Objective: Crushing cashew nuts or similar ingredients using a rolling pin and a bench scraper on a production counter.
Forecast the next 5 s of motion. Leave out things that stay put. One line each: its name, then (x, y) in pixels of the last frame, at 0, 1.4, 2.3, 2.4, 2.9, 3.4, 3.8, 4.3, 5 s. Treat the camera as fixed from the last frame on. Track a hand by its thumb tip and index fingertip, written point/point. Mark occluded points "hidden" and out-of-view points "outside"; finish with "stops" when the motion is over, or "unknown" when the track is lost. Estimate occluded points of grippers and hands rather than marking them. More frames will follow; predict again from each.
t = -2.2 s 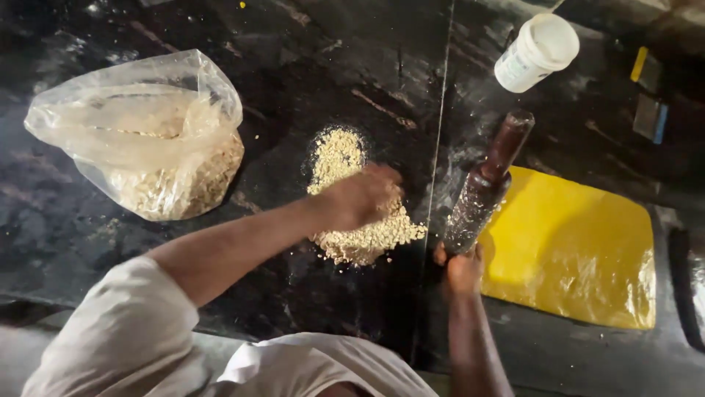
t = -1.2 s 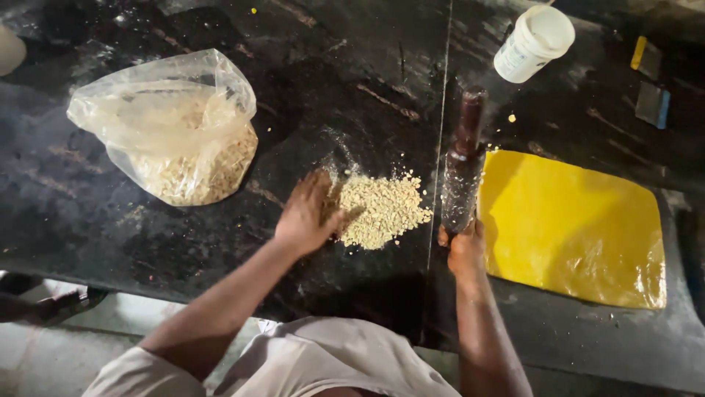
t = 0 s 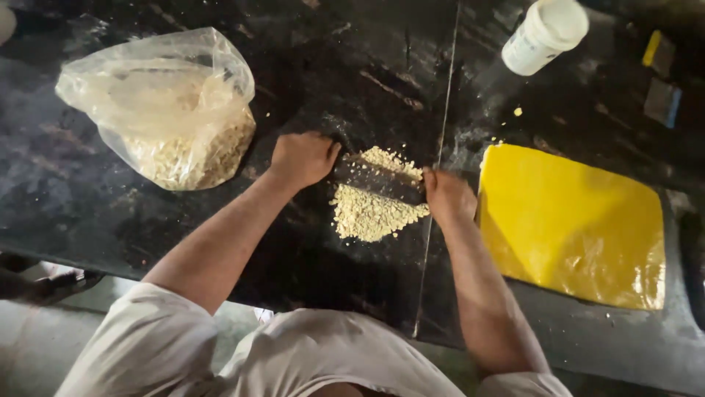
dark wooden rolling pin: (380, 180) (384, 181) (406, 122) (406, 116) (398, 140) (379, 162) (328, 150) (304, 151) (303, 147)
pile of crushed cashews: (377, 201) (377, 201) (377, 201) (377, 201) (377, 201) (377, 201) (377, 201) (367, 180) (359, 189)
left hand: (339, 144)/(323, 146) (343, 154)/(325, 165) (370, 69)/(358, 69) (374, 60)/(363, 59) (365, 101)/(348, 105) (336, 123)/(315, 139) (261, 138)/(256, 159) (233, 146)/(234, 168) (232, 146)/(235, 168)
right hand: (427, 168)/(434, 182) (433, 178)/(437, 181) (452, 91)/(458, 105) (454, 82)/(459, 96) (455, 121)/(456, 134) (454, 159)/(449, 154) (409, 185)/(441, 163) (384, 110)/(382, 88) (393, 161)/(408, 140)

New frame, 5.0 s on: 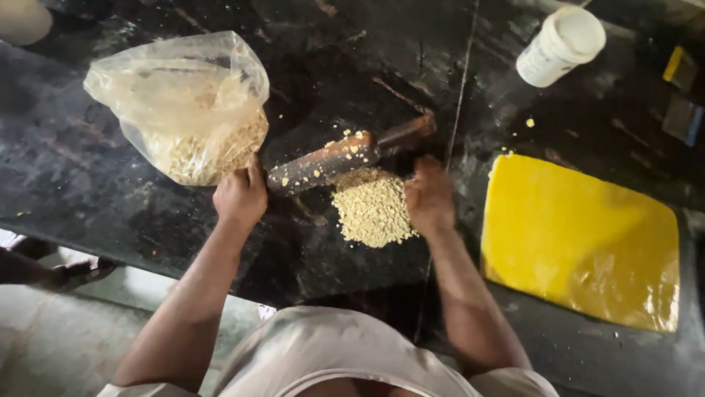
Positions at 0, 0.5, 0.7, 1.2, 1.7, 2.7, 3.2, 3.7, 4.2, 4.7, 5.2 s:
dark wooden rolling pin: (323, 163) (351, 204) (370, 196) (377, 156) (375, 159) (363, 226) (370, 181) (366, 171) (366, 206) (370, 235) (374, 180)
left hand: (256, 159)/(257, 180) (297, 168)/(281, 201) (326, 155)/(303, 179) (341, 107)/(327, 115) (344, 112)/(331, 117) (318, 199)/(304, 204) (330, 133)/(322, 129) (339, 122)/(327, 118) (324, 186)/(314, 189) (331, 208)/(317, 211) (341, 134)/(331, 130)
right hand: (409, 180)/(425, 160) (459, 209)/(442, 196) (436, 203)/(442, 203) (431, 140)/(438, 153) (435, 136)/(440, 147) (425, 219)/(429, 223) (423, 162)/(429, 171) (426, 146)/(431, 155) (416, 198)/(422, 205) (424, 226)/(428, 235) (426, 163)/(435, 185)

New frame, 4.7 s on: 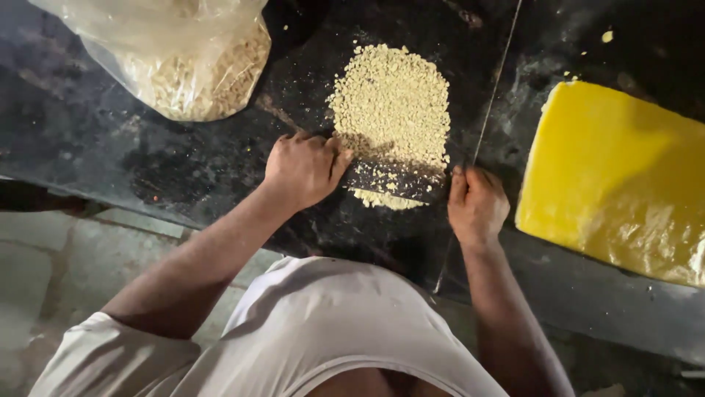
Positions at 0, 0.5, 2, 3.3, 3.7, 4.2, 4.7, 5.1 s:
dark wooden rolling pin: (394, 182) (398, 109) (396, 193) (397, 167) (408, 200) (417, 142) (406, 143) (395, 169)
left hand: (350, 153)/(332, 154) (358, 47)/(344, 40) (351, 173)/(334, 169) (350, 152)/(338, 139) (371, 188)/(356, 173) (382, 107)/(362, 101) (365, 124)/(350, 104) (358, 150)/(341, 138)
right hand: (458, 169)/(462, 179) (464, 83)/(473, 111) (451, 177)/(459, 191) (452, 159)/(455, 164) (466, 190)/(472, 199) (480, 114)/(487, 131) (473, 120)/(475, 131) (452, 157)/(456, 163)

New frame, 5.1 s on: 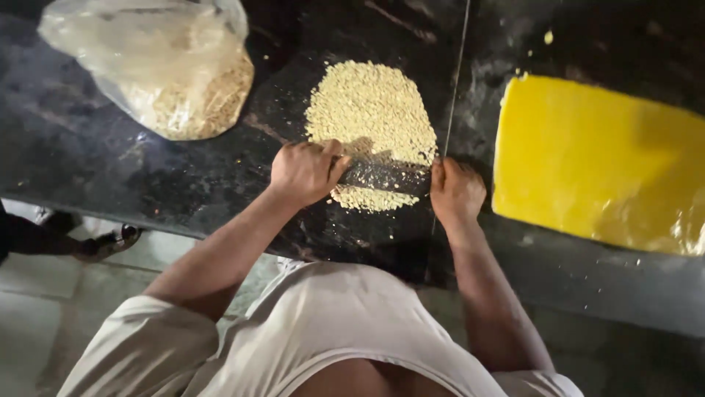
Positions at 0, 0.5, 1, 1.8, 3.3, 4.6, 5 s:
dark wooden rolling pin: (384, 176) (303, 164) (266, 155) (274, 158) (290, 183) (276, 169) (282, 162)
pile of crushed cashews: (370, 129) (370, 129) (376, 151) (386, 151) (411, 130) (391, 123) (379, 120)
left hand: (348, 160)/(333, 152) (237, 168)/(233, 174) (200, 175)/(207, 177) (214, 188)/(210, 185) (233, 201)/(230, 203) (212, 179)/(213, 185) (218, 165)/(212, 166)
right hand: (438, 163)/(443, 168) (416, 170)/(446, 139) (382, 64)/(371, 43) (329, 74)/(303, 54) (349, 194)/(333, 161) (419, 114)/(456, 90) (413, 111)/(404, 90)

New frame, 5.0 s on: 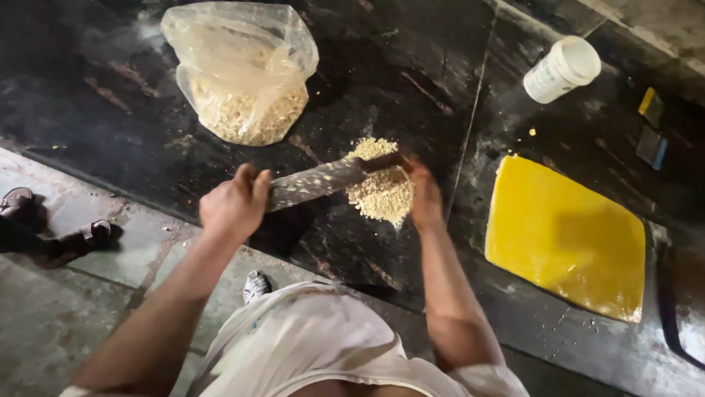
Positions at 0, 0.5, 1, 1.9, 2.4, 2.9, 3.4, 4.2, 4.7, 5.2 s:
dark wooden rolling pin: (314, 183) (392, 180) (395, 134) (398, 142) (397, 116) (390, 95) (400, 91) (402, 127) (395, 118) (437, 138)
left hand: (263, 172)/(250, 175) (364, 149)/(348, 142) (380, 82)/(369, 78) (376, 123)/(362, 111) (373, 92)/(360, 82) (377, 51)/(362, 59) (385, 37)/(373, 42) (379, 97)/(345, 60) (412, 101)/(361, 84) (379, 193)/(370, 158)
right hand: (417, 170)/(410, 156) (451, 177)/(451, 188) (455, 115)/(460, 125) (450, 136)/(451, 142) (442, 113)/(446, 122) (431, 86)/(437, 98) (443, 77)/(446, 87) (429, 154)/(431, 136) (407, 167)/(416, 162) (447, 187)/(436, 190)

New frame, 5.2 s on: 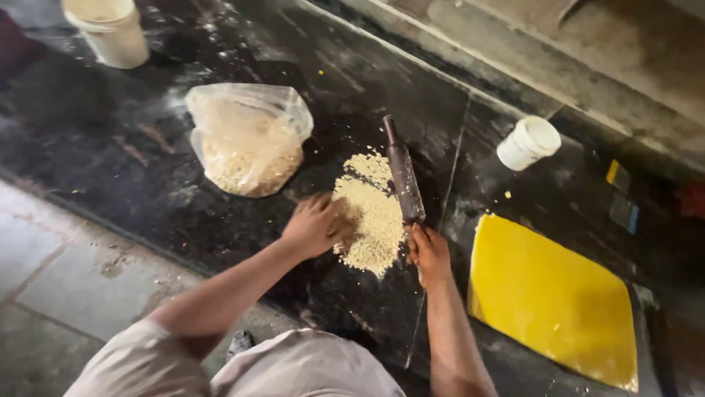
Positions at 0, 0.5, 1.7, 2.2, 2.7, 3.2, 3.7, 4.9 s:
dark wooden rolling pin: (405, 183) (433, 171) (457, 176) (440, 176) (439, 180) (443, 180) (410, 188) (356, 181)
pile of crushed cashews: (369, 221) (375, 202) (377, 215) (373, 231) (377, 230) (369, 223) (353, 241) (346, 206)
left hand: (349, 229)/(343, 198) (362, 181)/(345, 153) (402, 168)/(410, 175) (389, 193)/(393, 195) (368, 275)/(353, 210) (388, 293)/(392, 234) (356, 210)/(359, 200) (329, 146)/(319, 150)
right hand: (416, 227)/(406, 230) (437, 217)/(430, 214) (452, 220)/(443, 218) (439, 223)/(431, 220) (434, 229)/(429, 225) (440, 230)/(432, 226) (411, 235)/(404, 233) (401, 177)/(415, 193)

